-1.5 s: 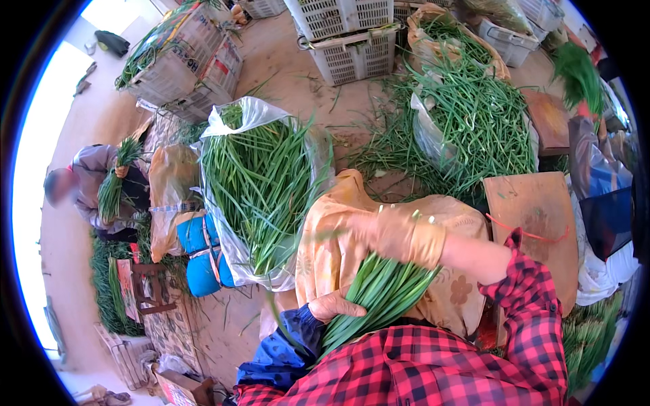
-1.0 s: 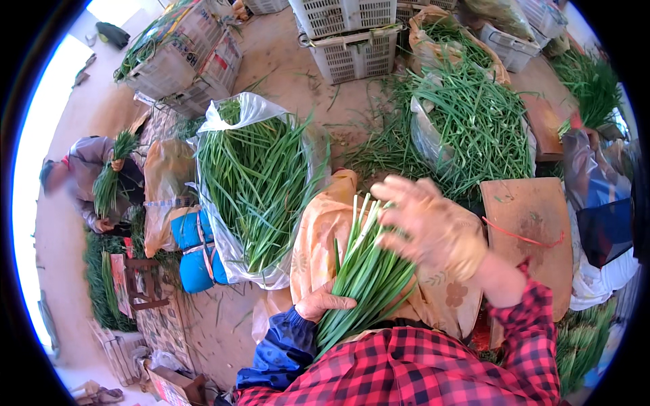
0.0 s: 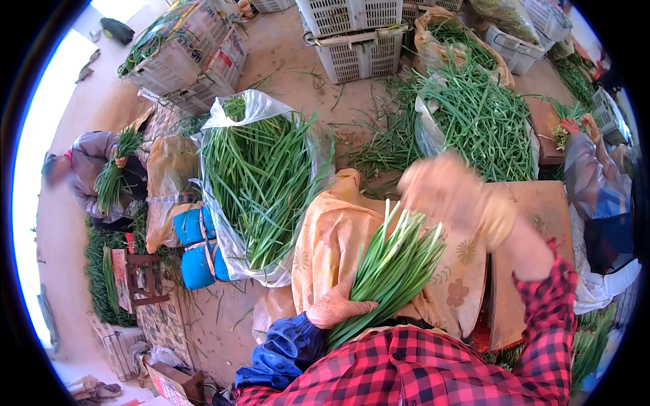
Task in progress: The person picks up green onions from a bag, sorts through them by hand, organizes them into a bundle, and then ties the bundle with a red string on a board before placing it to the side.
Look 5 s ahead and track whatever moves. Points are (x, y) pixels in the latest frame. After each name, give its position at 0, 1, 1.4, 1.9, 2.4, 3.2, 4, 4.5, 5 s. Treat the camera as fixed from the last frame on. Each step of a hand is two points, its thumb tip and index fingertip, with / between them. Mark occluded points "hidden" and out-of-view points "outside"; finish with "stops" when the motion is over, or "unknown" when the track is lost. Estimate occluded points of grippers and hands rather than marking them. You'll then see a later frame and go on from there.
bunch of green onions: (388, 276) (382, 277) (381, 273) (367, 274) (347, 265) (365, 260) (413, 145) (588, 251) (533, 257)
left hand: (376, 305)/(375, 271) (343, 301)/(370, 278) (345, 302)/(369, 276) (341, 286)/(362, 266) (322, 268)/(339, 251) (327, 260)/(364, 240) (435, 132)/(434, 113) (488, 208)/(484, 174) (414, 203)/(423, 197)
right hand: (419, 208)/(415, 193) (409, 198)/(407, 200) (530, 70)/(517, 59) (437, 164)/(429, 143) (392, 267)/(375, 254) (450, 143)/(437, 125) (380, 213)/(418, 131) (575, 263)/(580, 227) (523, 269)/(553, 250)

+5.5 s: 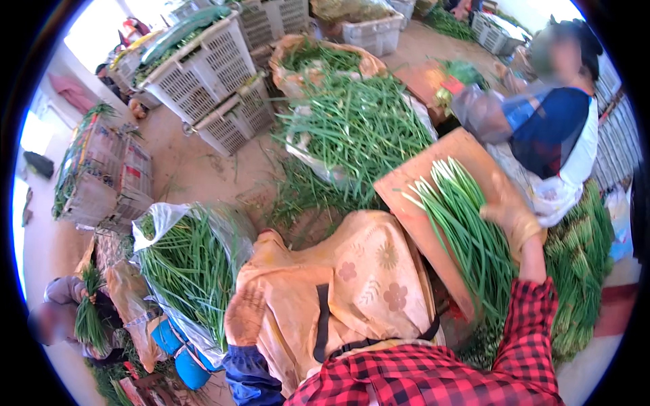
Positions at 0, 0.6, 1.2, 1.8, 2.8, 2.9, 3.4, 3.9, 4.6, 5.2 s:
left hand: (235, 298)/(246, 282) (344, 249)/(344, 233) (392, 236)/(393, 231) (420, 212)/(427, 201) (362, 113)/(363, 113) (348, 101)/(347, 101) (387, 170)/(397, 156) (402, 181)/(412, 175) (480, 219)/(493, 197) (491, 229)/(487, 217)
right hand: (484, 213)/(497, 175) (440, 234)/(450, 197) (452, 233)/(481, 195) unknown

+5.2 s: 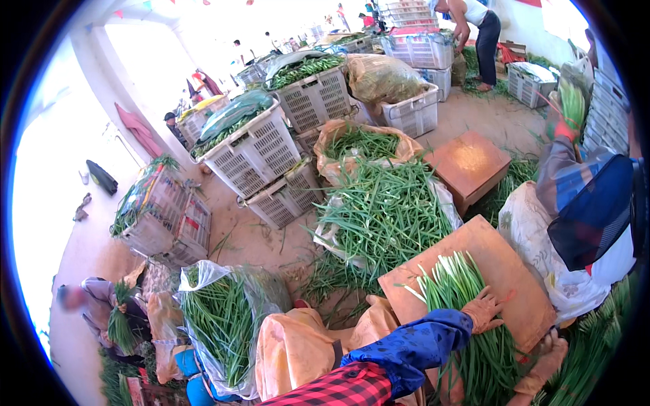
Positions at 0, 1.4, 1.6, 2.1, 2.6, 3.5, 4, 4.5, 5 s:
bunch of green onions: hidden hidden hidden hidden hidden (209, 300) (210, 319) (172, 364) (160, 325)
left hand: (499, 321)/(499, 308) (227, 359)/(222, 357) (233, 361)/(231, 363) (269, 382)/(247, 364) (251, 372)/(246, 363) (217, 292)/(193, 284) (216, 318)/(199, 311) (185, 362)/(158, 356) (174, 351)/(129, 287)
right hand: (559, 340)/(556, 336) (276, 373)/(269, 369) (263, 377)/(254, 375) (279, 374)/(280, 374) (268, 377)/(260, 372) (277, 384)/(275, 385) (271, 384)/(274, 386) (183, 378)/(158, 340) (152, 335)/(152, 306)

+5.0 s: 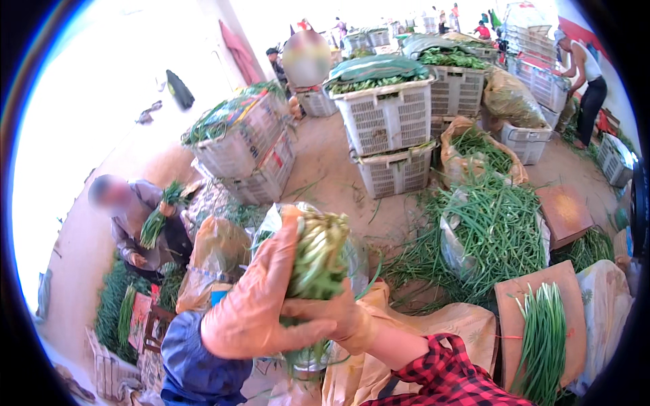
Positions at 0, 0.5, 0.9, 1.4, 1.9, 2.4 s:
bunch of green onions: (313, 284) (402, 328) (402, 328) (411, 342) (432, 280) (437, 270)
left hand: (322, 326)/(285, 213) (396, 323)/(399, 302) (416, 313)/(389, 310) (420, 332)/(405, 330) (425, 315)/(423, 293) (425, 333)/(421, 296)
right hand: (289, 297)/(283, 249) (418, 296)/(405, 290) (416, 304)/(408, 307) (419, 309)/(409, 319) (429, 282)/(419, 281) (433, 284)/(423, 270)

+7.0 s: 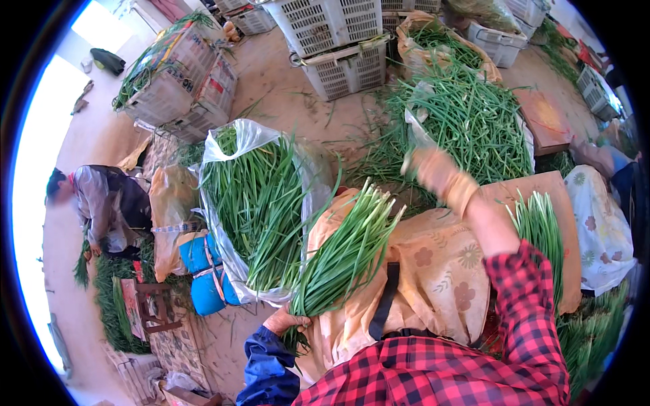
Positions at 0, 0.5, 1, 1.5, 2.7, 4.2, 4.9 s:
left hand: (306, 326)/(308, 310) (309, 325)/(309, 311) (313, 324)/(310, 304) (313, 324)/(305, 297) (311, 328)/(312, 313) (306, 316)/(318, 315) (300, 316)/(310, 316)
right hand: (400, 165)/(399, 173) (418, 178)/(420, 177) (381, 216)/(381, 207) (401, 176)/(405, 152) (398, 171)/(398, 163) (379, 231)/(378, 201) (374, 207)/(368, 198)

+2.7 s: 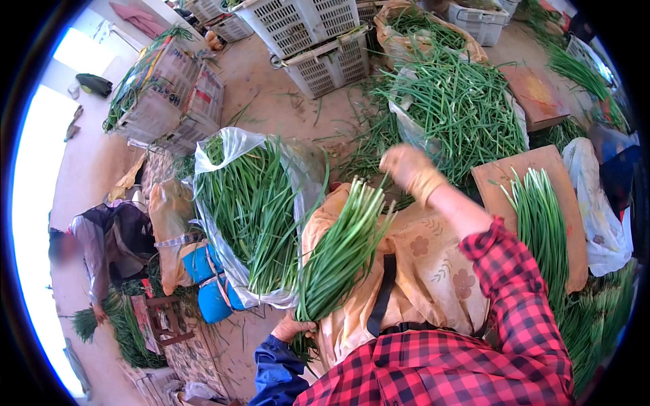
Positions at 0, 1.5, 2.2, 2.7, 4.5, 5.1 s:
bunch of green onions: (338, 256) (336, 248) (331, 246) (336, 245) (341, 256) (365, 253)
left hand: (318, 324)/(318, 309) (311, 313)/(324, 311) (305, 313)/(316, 312) (315, 308)/(318, 312) (316, 319)/(314, 304) (323, 329)/(317, 290)
right hand: (394, 159)/(393, 151) (380, 222)/(376, 191) (373, 197)/(366, 189) (469, 69)/(443, 68) (416, 233)/(400, 231) (392, 204)/(370, 194)

